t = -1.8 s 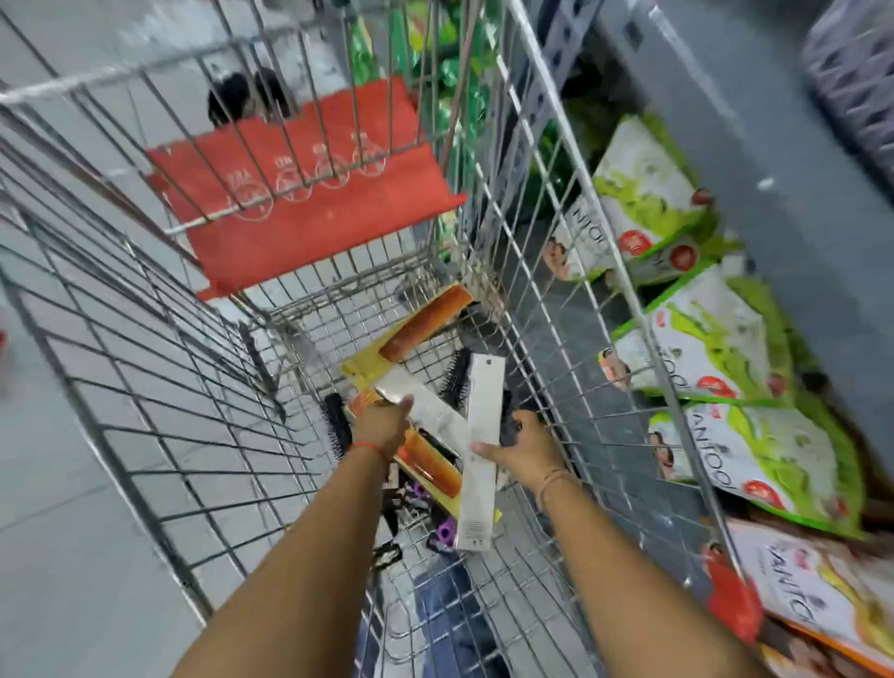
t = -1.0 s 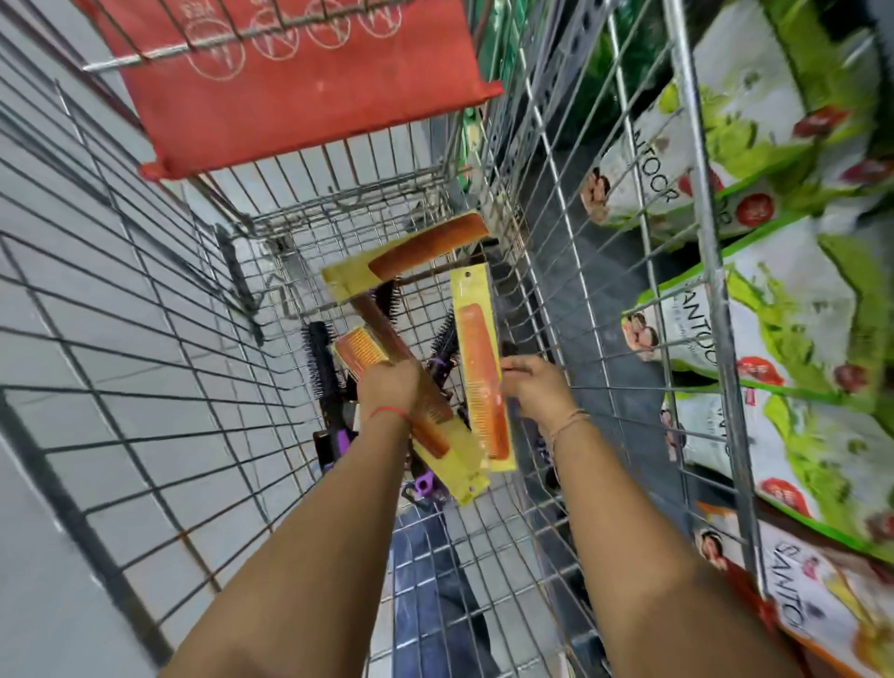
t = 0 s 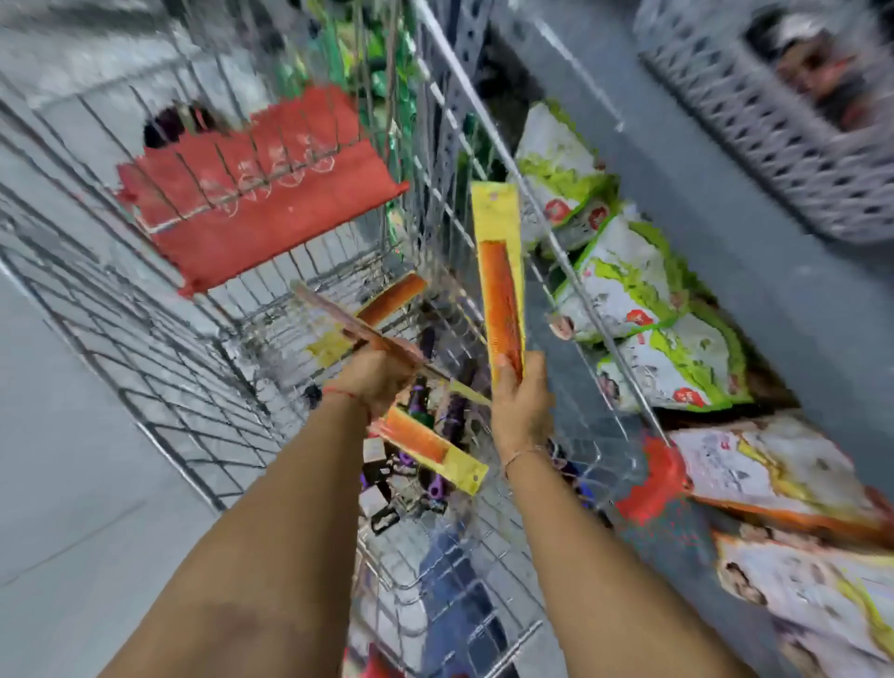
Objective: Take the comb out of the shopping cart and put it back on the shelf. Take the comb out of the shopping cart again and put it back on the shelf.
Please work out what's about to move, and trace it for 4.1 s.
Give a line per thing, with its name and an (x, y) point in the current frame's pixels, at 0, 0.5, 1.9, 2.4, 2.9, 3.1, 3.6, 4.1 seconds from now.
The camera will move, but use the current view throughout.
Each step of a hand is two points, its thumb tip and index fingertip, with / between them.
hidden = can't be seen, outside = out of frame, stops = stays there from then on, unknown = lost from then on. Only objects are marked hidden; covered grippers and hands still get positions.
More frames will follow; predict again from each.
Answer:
orange comb in yellow packet: (499, 294) outside outside stops
orange comb in yellow packet: (391, 345) outside outside stops
orange comb in yellow packet: (426, 447) (426, 447) (426, 447) (426, 447) (408, 435) (403, 436) (391, 399) (391, 401)
orange comb in yellow packet: (370, 317) (370, 317) (370, 317) (370, 317) (370, 317) (368, 318) (400, 329) (429, 312)
left hand: (405, 364)/(410, 358) outside outside (383, 338)/(386, 354) (416, 406)/(375, 430) (415, 408)/(370, 436) (388, 385)/(347, 387) (366, 394)/(377, 391)
right hand: (502, 353)/(511, 361) outside unknown

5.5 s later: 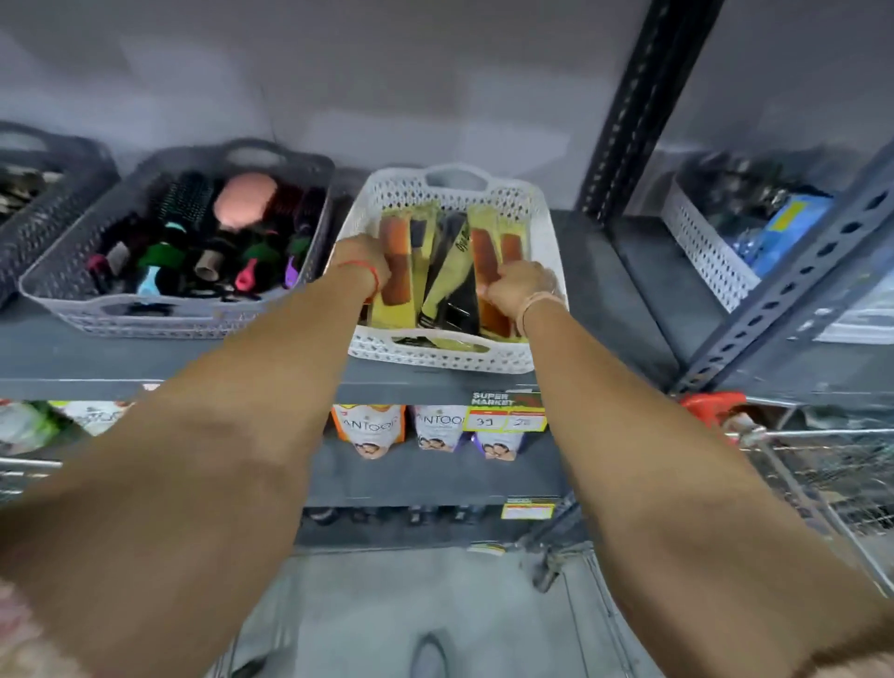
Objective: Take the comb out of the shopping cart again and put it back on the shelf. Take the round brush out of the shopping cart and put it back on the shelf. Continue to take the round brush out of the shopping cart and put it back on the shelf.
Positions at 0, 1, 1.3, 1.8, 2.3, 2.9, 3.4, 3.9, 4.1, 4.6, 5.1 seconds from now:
purple round brush with green tag: outside outside outside (11, 620) outside outside (180, 237) (180, 246) stops
purple round brush with green tag: (93, 601) (93, 601) (93, 601) (92, 599) outside (98, 142) (275, 234) (286, 237) stops
black and pink round brush with white label: outside outside outside outside outside outside outside outside outside outside (13, 654)
left hand: (381, 267)/(379, 258) outside outside (38, 639)/(6, 654) outside outside (181, 264)/(169, 245) outside outside outside outside
right hand: (481, 283)/(493, 283) outside outside (66, 637)/(117, 591) outside (70, 150)/(124, 141) (270, 248)/(274, 243) outside outside outside outside

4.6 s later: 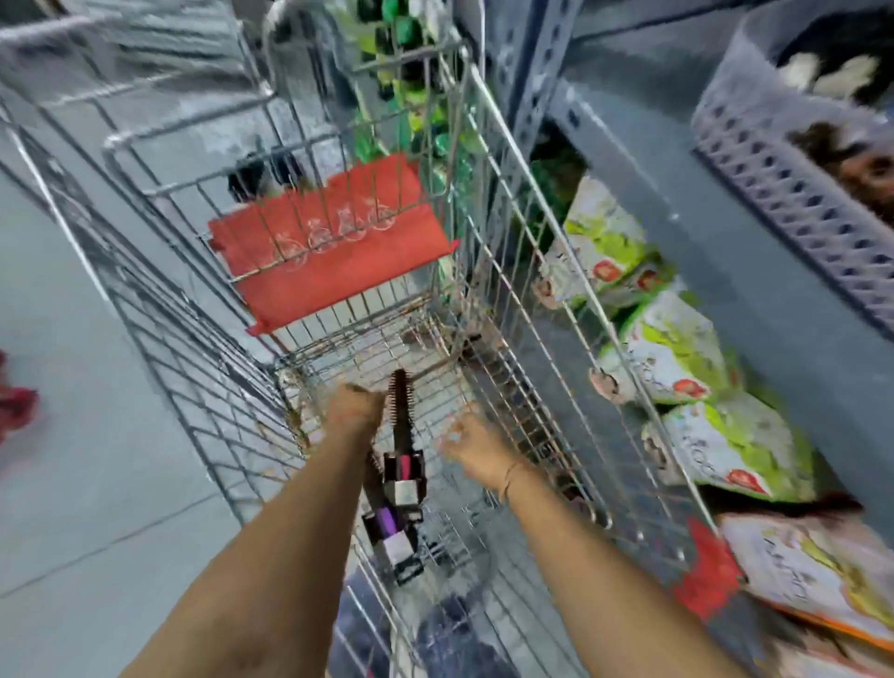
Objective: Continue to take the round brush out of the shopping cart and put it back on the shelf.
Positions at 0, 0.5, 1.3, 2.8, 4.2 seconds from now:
black and purple round brush with white label: (380, 506) (370, 466) (428, 416) outside outside
black and pink round brush with white label: (404, 445) (422, 434) (466, 420) outside outside
left hand: (385, 390)/(384, 410) (391, 444)/(365, 461) (443, 420)/(424, 424) outside outside
right hand: (434, 441)/(445, 436) (431, 456)/(435, 440) (462, 451)/(468, 437) outside outside

